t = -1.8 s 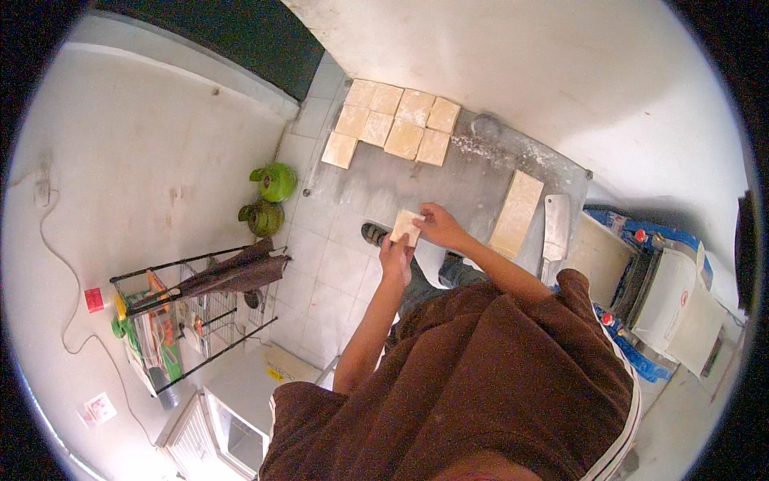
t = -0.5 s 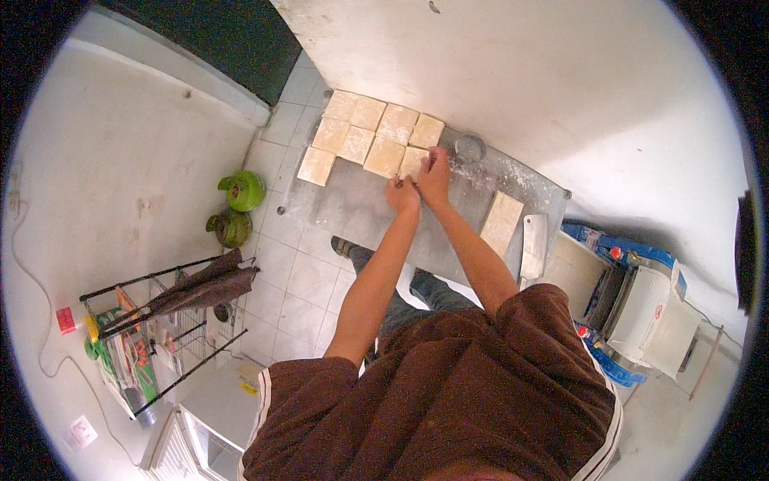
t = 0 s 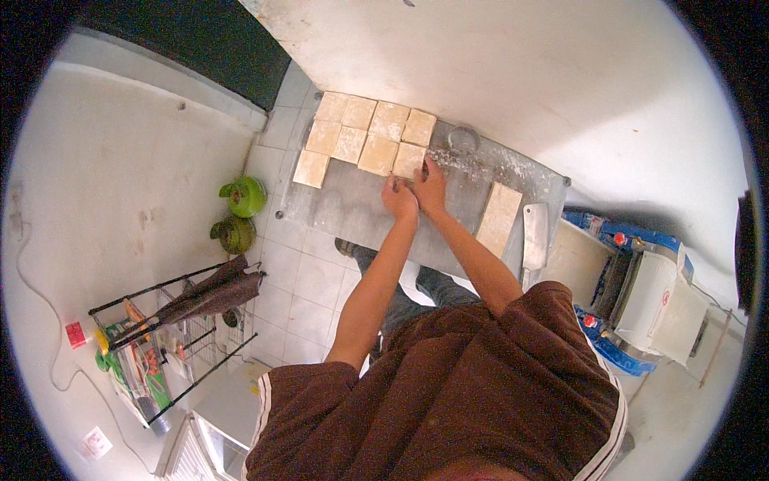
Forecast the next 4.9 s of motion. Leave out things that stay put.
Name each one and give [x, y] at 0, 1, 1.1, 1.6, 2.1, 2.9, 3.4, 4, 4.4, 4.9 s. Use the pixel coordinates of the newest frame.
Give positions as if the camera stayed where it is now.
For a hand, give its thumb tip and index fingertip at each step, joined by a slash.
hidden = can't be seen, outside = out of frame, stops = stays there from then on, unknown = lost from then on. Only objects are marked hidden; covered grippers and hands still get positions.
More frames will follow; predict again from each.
long dough strip: [499, 219] [499, 219] [499, 219] [494, 226] [488, 224] [446, 234] [459, 237] [455, 235] stops
steel cleaver: [535, 239] [535, 239] [535, 239] [535, 239] [535, 239] [535, 239] [530, 237] [507, 250] [498, 252] [500, 236]
left hand: [400, 181]/[392, 172] [401, 195]/[395, 184] [422, 200]/[418, 187] [493, 195]/[495, 177] [489, 197]/[485, 176] [416, 228]/[402, 225] [470, 251]/[478, 220] [474, 250]/[485, 226] stops
right hand: [417, 167]/[427, 154] [442, 185]/[451, 167] [472, 202]/[483, 185] [480, 251]/[498, 239] [486, 242]/[496, 231] [470, 228]/[463, 215] [515, 269]/[533, 260] [494, 283]/[504, 273] [486, 284]/[494, 275] [486, 267]/[492, 261]

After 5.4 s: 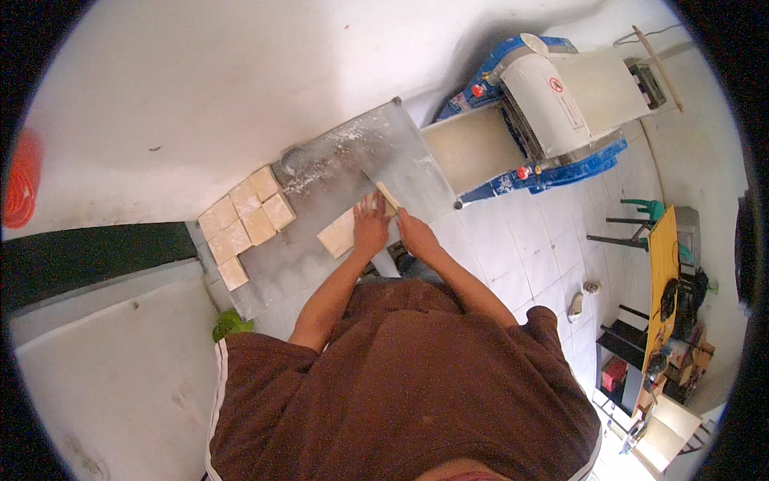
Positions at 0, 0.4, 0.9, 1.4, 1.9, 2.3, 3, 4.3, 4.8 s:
steel cleaver: [381, 192] [395, 182] [496, 275] [494, 315] [486, 313] [512, 299] [434, 225] [370, 221] [365, 220]
thin dough scrap: [388, 196] [400, 190] [408, 194] [395, 168] [312, 280] hidden hidden hidden hidden
left hand: [387, 218]/[380, 195] [384, 210]/[381, 190] [398, 200]/[403, 194] [388, 169]/[390, 166] [309, 286]/[311, 282] [303, 267]/[306, 262] [349, 253]/[343, 246] [373, 227]/[358, 206] [369, 229]/[356, 208]
right hand: [398, 221]/[400, 214] [415, 212]/[417, 200] [483, 305]/[488, 299] [484, 340]/[490, 335] [486, 333]/[490, 327] [508, 322]/[511, 319] [446, 266]/[449, 253] [386, 250]/[389, 238] [383, 254]/[387, 242]

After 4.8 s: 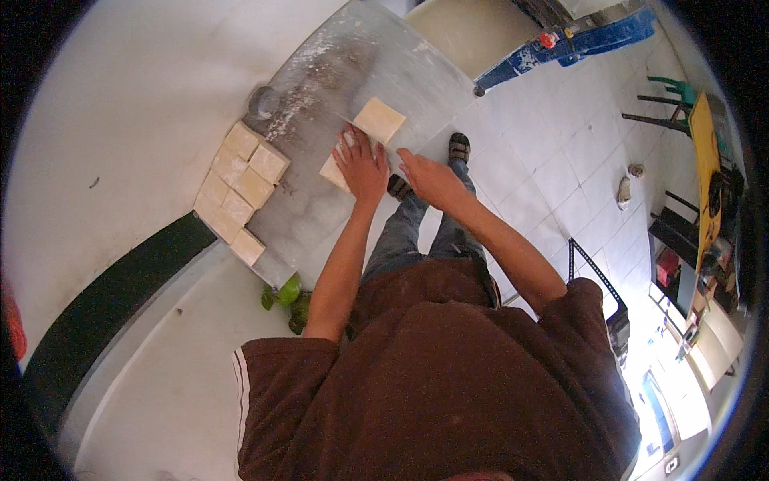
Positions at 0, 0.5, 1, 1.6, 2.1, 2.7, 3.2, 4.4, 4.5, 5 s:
long dough strip: [362, 146] [361, 145] [361, 145] [362, 144] [361, 144] [360, 143] [349, 158] [350, 152] stops
steel cleaver: [370, 137] [368, 137] [368, 137] [375, 139] [371, 134] [362, 125] [375, 138] [451, 128] [434, 131] [370, 153]
square dough piece: [380, 120] [380, 120] [380, 120] [380, 120] [380, 120] [380, 120] [380, 120] [387, 96] stops
left hand: [380, 145]/[357, 127] [379, 145]/[357, 128] [380, 144]/[357, 126] [380, 143]/[357, 126] [378, 144]/[356, 125] [378, 143]/[357, 126] [377, 142]/[355, 125] [403, 117]/[359, 78] [394, 141]/[349, 99] [361, 173]/[323, 150]
right hand: [403, 170]/[404, 155] [404, 170]/[402, 154] [404, 169]/[403, 155] [407, 170]/[408, 156] [405, 168]/[407, 156] [399, 161]/[399, 150] [410, 169]/[407, 155] [471, 172]/[474, 159] [457, 175]/[461, 160] [404, 187]/[405, 171]

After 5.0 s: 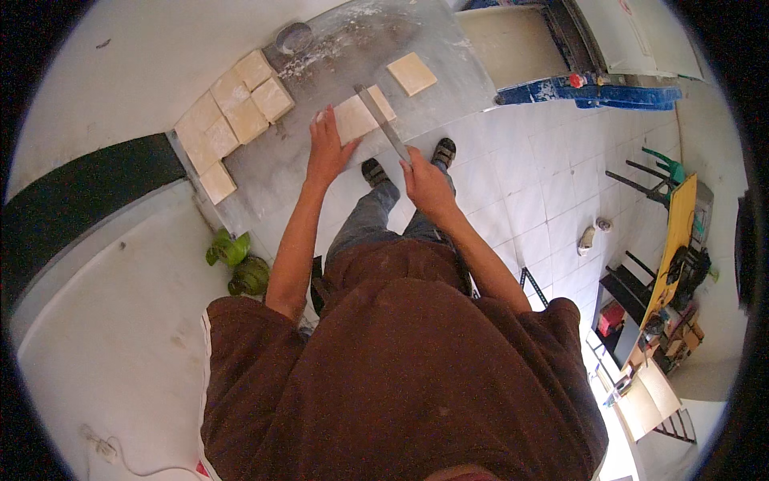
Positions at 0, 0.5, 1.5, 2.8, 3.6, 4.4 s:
long dough strip: [358, 115] [356, 115] [340, 121] [339, 120] [339, 118] [340, 125]
steel cleaver: [380, 120] [361, 117] [362, 122] [348, 100] [458, 49] [409, 21]
left hand: [358, 140]/[330, 105] [359, 128]/[348, 104] [358, 130]/[351, 105] [362, 130]/[353, 105] [381, 128]/[359, 83] [379, 130]/[355, 84]
right hand: [403, 163]/[408, 148] [380, 158]/[385, 145] [377, 158]/[384, 151] [368, 144]/[374, 136] [478, 95]/[478, 73] [445, 60]/[432, 39]

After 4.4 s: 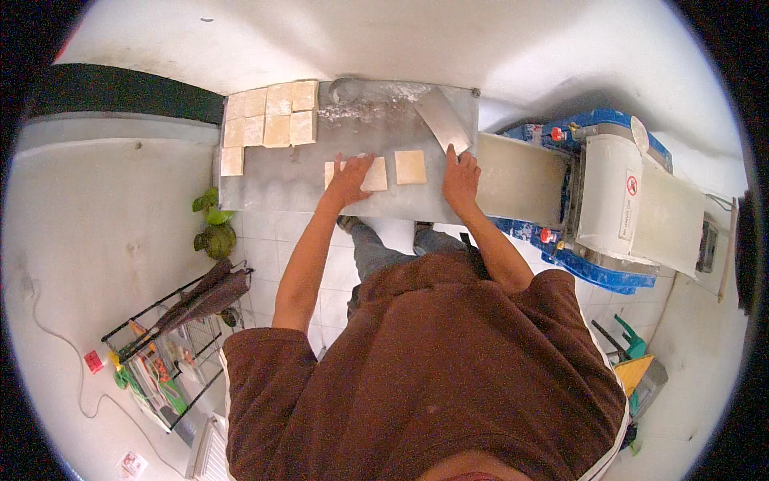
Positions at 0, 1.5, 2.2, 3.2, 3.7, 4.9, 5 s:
square dough piece: [411, 167] [389, 214] [374, 173] [364, 176] [375, 169] [375, 215] [377, 219]
square dough piece: [373, 174] [373, 174] [373, 174] [364, 175] [377, 170] [377, 214] [378, 218]
left hand: [369, 195]/[371, 150] [385, 214]/[380, 202] [376, 179]/[369, 184] [357, 185]/[347, 171] [373, 182]/[358, 168] [377, 213]/[369, 211] [377, 218]/[369, 215]
right hand: [452, 167]/[453, 145] [388, 199]/[386, 193] [370, 159]/[370, 154] [376, 190]/[362, 148] [382, 177]/[395, 151] [377, 208]/[377, 196] [376, 209]/[378, 199]

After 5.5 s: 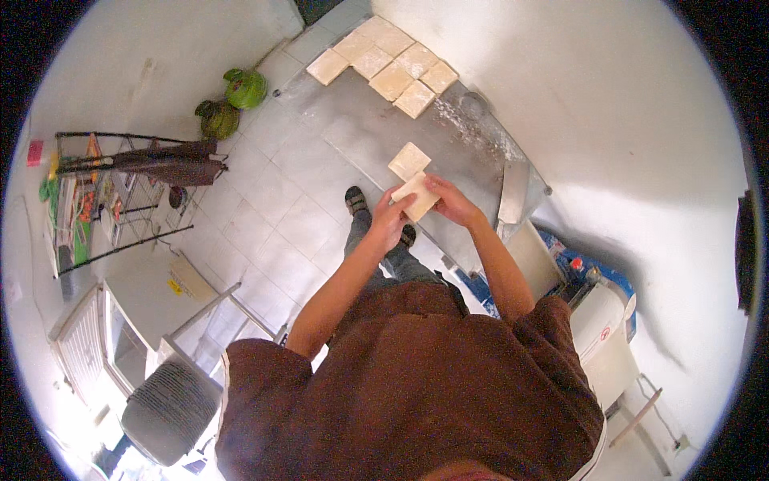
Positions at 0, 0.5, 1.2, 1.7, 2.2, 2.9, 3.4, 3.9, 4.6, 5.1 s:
long dough strip: [410, 161] [410, 161] [413, 168] [408, 165] [413, 172] [438, 182] [438, 182] [433, 184] [446, 180] [446, 180]
square dough piece: [417, 196] [421, 172] [416, 169] [409, 166] [411, 173] [433, 183] [435, 183] [432, 184] [447, 180] [447, 180]
square dough piece: [417, 197] [419, 172] [416, 169] [409, 165] [411, 173] [434, 183] [436, 183] [432, 184] [446, 180] [446, 180]
round metal ring cutter: [472, 107] [472, 107] [472, 107] [472, 107] [472, 107] [472, 107] [472, 107] [472, 107] [460, 167] [448, 184]
left hand: [412, 194]/[405, 185] [416, 175]/[408, 176] [400, 168]/[391, 166] [402, 164]/[402, 157] [404, 166]/[407, 152] [430, 171]/[435, 159] [435, 170]/[441, 157] [431, 178]/[450, 162] [440, 173]/[450, 142] [424, 180]/[433, 151]
right hand: [427, 178]/[416, 178] [419, 155]/[418, 151] [418, 164]/[431, 139] [399, 184]/[416, 139] [407, 180]/[441, 177] [436, 188]/[465, 190] [442, 191]/[465, 190] [421, 192]/[448, 180] [437, 198]/[481, 190] [423, 197]/[466, 181]

